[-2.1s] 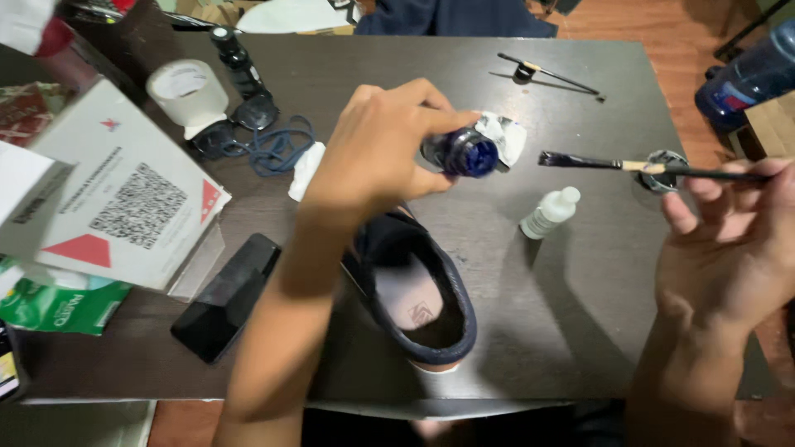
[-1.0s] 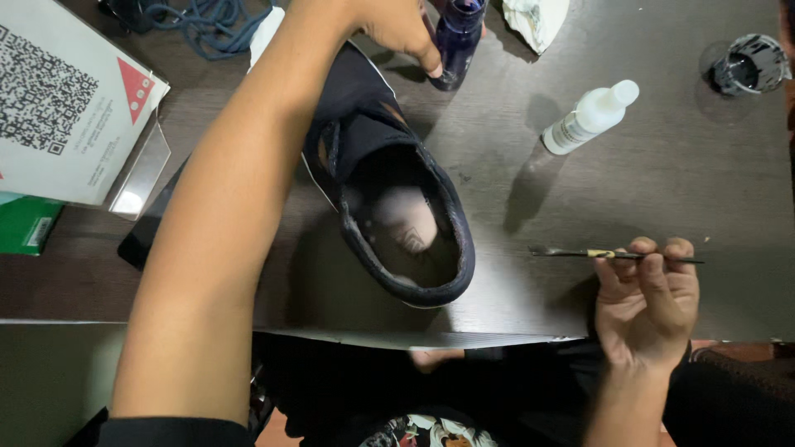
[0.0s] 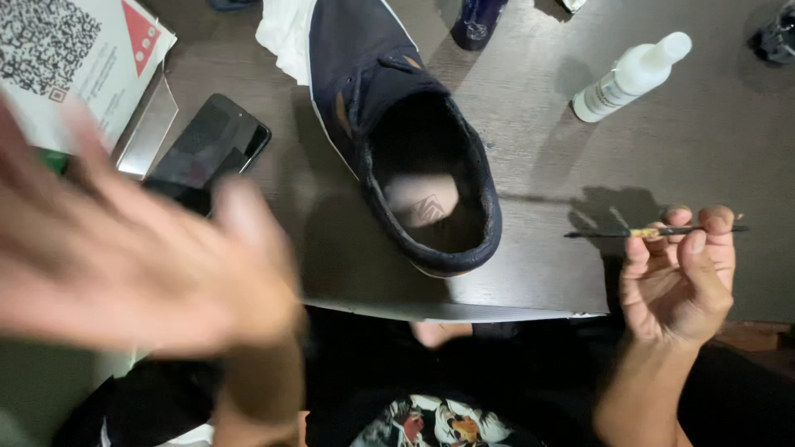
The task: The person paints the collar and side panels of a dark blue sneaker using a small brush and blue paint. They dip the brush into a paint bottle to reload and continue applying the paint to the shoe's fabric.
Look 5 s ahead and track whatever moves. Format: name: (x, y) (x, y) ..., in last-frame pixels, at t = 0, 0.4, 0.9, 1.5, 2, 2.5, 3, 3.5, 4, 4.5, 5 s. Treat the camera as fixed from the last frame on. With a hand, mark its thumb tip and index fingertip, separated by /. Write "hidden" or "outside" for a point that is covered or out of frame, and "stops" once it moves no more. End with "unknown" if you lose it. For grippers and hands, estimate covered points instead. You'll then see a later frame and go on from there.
dark blue sneaker: (404, 134) (404, 134) (410, 171) (415, 174) (413, 176) (416, 167) (403, 168) stops
black paintbrush with tan tape: (652, 232) (666, 274) (611, 287) (615, 288) (604, 280) (618, 265) (607, 279) (586, 277) (582, 272) (581, 271) (581, 294)
left hand: (425, 255)/(208, 165) (481, 298)/(346, 268) (470, 274)/(351, 252) (473, 275)/(352, 252) (484, 287)/(349, 244) (483, 262)/(359, 234) (451, 261)/(330, 228) (456, 268)/(331, 226) (462, 265)/(334, 223) stops
right hand: (687, 243)/(710, 225) (708, 281)/(739, 261) (663, 293)/(699, 300) (727, 298)/(706, 309) (664, 289)/(691, 297) (668, 278)/(702, 287) (658, 288)/(696, 296) (636, 293)/(681, 300) (632, 284)/(677, 292) (630, 280)/(675, 288) (634, 306)/(677, 317)

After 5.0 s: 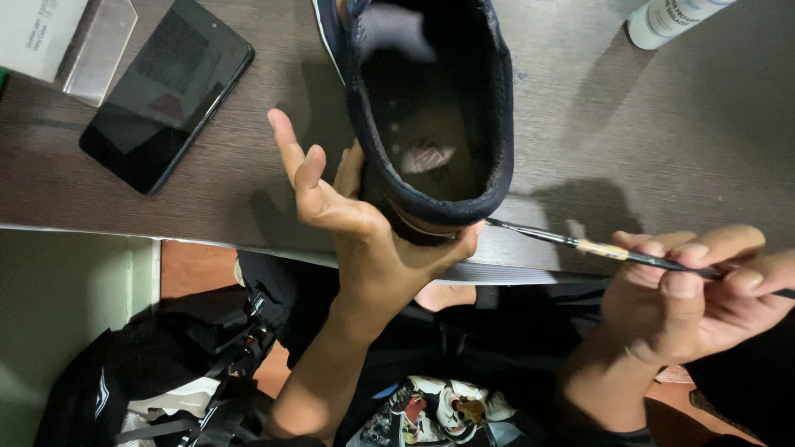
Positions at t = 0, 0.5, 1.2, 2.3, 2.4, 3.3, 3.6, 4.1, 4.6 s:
black paintbrush with tan tape: (616, 253) (632, 248) (618, 229) (636, 191) (656, 211) (661, 229) (627, 270) (620, 260) (632, 262)
left hand: (483, 212)/(332, 154) (477, 207)/(333, 155) (483, 213)/(332, 155) (483, 223)/(331, 160) (487, 226)/(332, 161) (469, 242)/(321, 164) (467, 242)/(321, 164) (476, 236)/(327, 166) (475, 225)/(335, 164)
right hand: (683, 268)/(734, 283) (700, 260)/(743, 274) (679, 238)/(730, 247) (698, 210)/(737, 219) (716, 226)/(752, 232) (725, 255)/(743, 255) (691, 301)/(721, 310) (690, 291)/(718, 294) (700, 295)/(737, 288)

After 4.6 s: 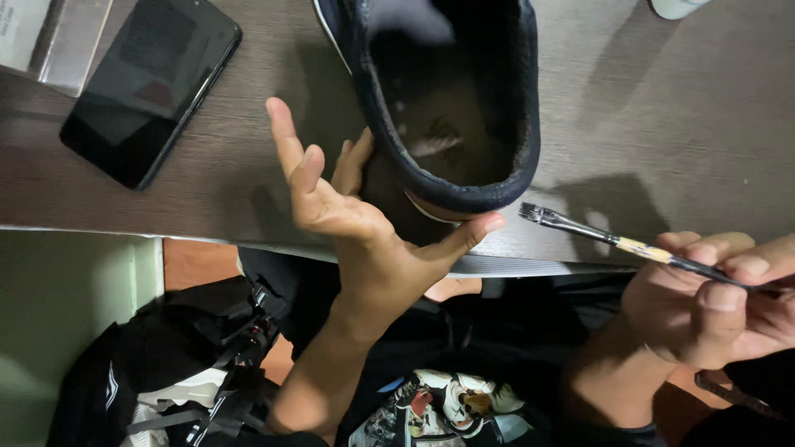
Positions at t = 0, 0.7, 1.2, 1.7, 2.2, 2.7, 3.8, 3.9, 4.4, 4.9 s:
dark blue sneaker: (441, 77) (444, 75) (443, 75) (397, 71) (374, 76) (365, 86) (371, 81) stops
black paintbrush with tan tape: (651, 253) (662, 230) (678, 208) (637, 218) (614, 189) (564, 173) (585, 161) (597, 169) (577, 173) (596, 173)
left hand: (484, 219)/(329, 156) (500, 223)/(333, 156) (509, 208)/(336, 153) (430, 209)/(265, 184) (425, 198)/(256, 192) (409, 206)/(237, 188) (413, 204)/(245, 190) (413, 205)/(243, 191) (415, 206)/(242, 194) (412, 212)/(241, 194)
right hand: (725, 288)/(767, 281) (732, 258)/(756, 261) (748, 230)/(780, 252) (705, 243)/(761, 261) (680, 186)/(717, 189) (611, 170)/(642, 160) (641, 166)/(680, 170) (654, 170)/(691, 175) (642, 179)/(683, 178) (670, 183)/(719, 183)

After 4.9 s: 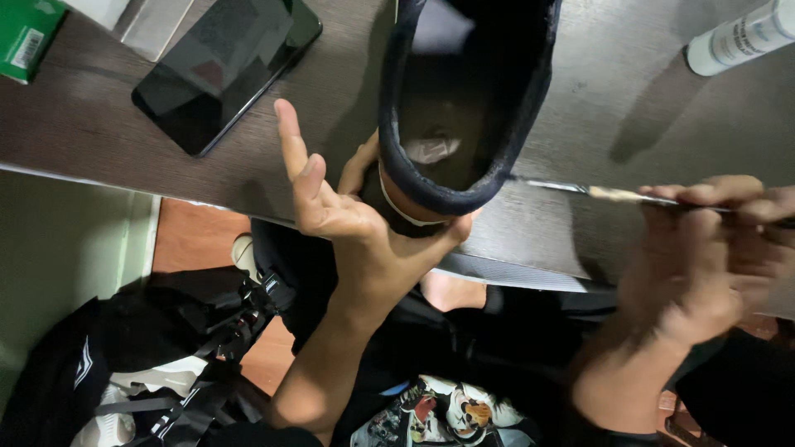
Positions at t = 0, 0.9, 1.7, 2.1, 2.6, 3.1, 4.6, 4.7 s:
dark blue sneaker: (468, 79) (467, 78) (478, 82) (480, 83) (478, 82) (480, 86) (494, 75) (491, 74)
black paintbrush with tan tape: (631, 197) (643, 186) (619, 201) (663, 209) (648, 224) (637, 197) (679, 231) (666, 234)
left hand: (473, 208)/(335, 165) (471, 204)/(336, 168) (484, 227)/(345, 178) (482, 223)/(349, 178) (482, 215)/(352, 180) (487, 209)/(353, 180) (514, 213)/(335, 188) (516, 216)/(335, 187)
right hand: (701, 213)/(746, 218) (716, 202)/(753, 206) (686, 183)/(708, 187) (731, 199)/(757, 208) (734, 222)/(724, 238) (722, 199)/(743, 210) (769, 246)/(783, 240) (764, 252)/(776, 241)

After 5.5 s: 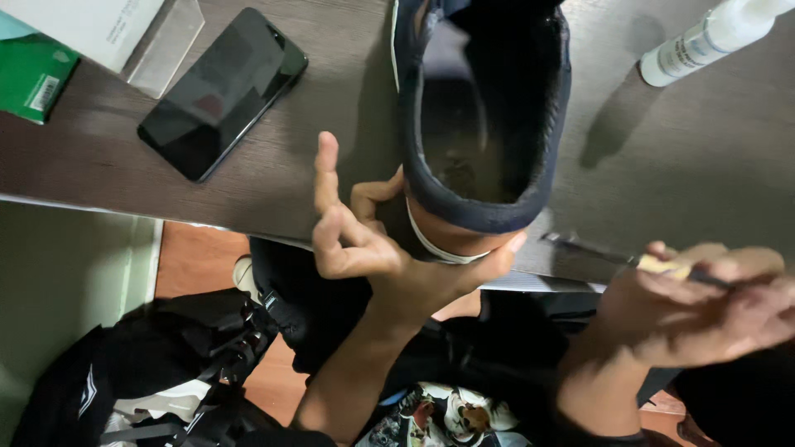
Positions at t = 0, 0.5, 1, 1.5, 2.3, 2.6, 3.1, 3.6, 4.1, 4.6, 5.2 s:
dark blue sneaker: (482, 102) (485, 103) (487, 103) (486, 107) (488, 108) (490, 107) (495, 107) (461, 109) (401, 107) (388, 100) (393, 103)
black paintbrush with tan tape: (668, 268) (677, 255) (665, 242) (657, 262) (675, 291) (696, 282) (649, 303) (700, 257) (630, 245) (598, 240) (606, 230)
left hand: (520, 228)/(362, 221) (521, 227)/(368, 215) (522, 229)/(373, 218) (518, 231)/(371, 215) (523, 230)/(373, 212) (525, 228)/(377, 210) (529, 231)/(381, 212) (500, 245)/(345, 218) (422, 248)/(273, 219) (414, 261)/(267, 214) (415, 255)/(264, 202)
right hand: (745, 304)/(750, 287) (749, 274)/(751, 277) (736, 241)/(734, 238) (748, 283)/(767, 274) (710, 310)/(773, 322) (751, 323)/(739, 310) (759, 371)/(755, 350) (766, 289)/(755, 281) (695, 265)/(706, 265) (670, 243)/(689, 242) (677, 233)/(689, 226)

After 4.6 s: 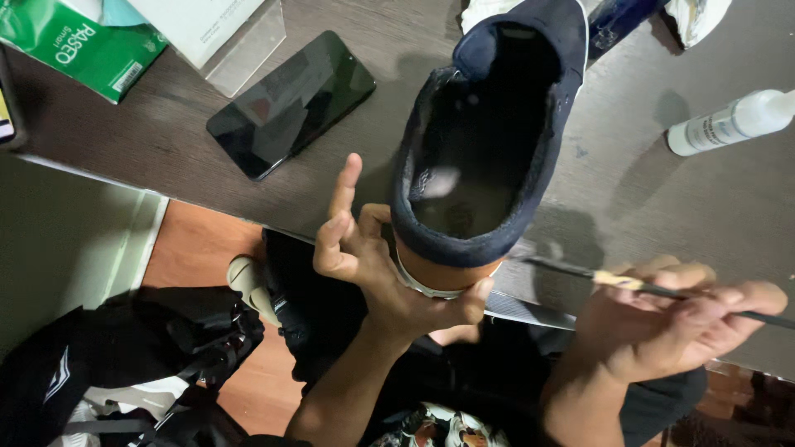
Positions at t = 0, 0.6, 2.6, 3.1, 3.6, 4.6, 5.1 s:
dark blue sneaker: (489, 137) (492, 140) (510, 119) (513, 124) (516, 123) (598, 185) (607, 182)
black paintbrush with tan tape: (631, 284) (642, 277) hidden (575, 252) (590, 238) (725, 330) (713, 321)
left hand: (484, 281)/(360, 220) (482, 276)/(360, 209) (430, 250)/(282, 166) (441, 270)/(286, 173) (447, 273)/(292, 178) (610, 318)/(475, 272) (621, 314)/(495, 275)

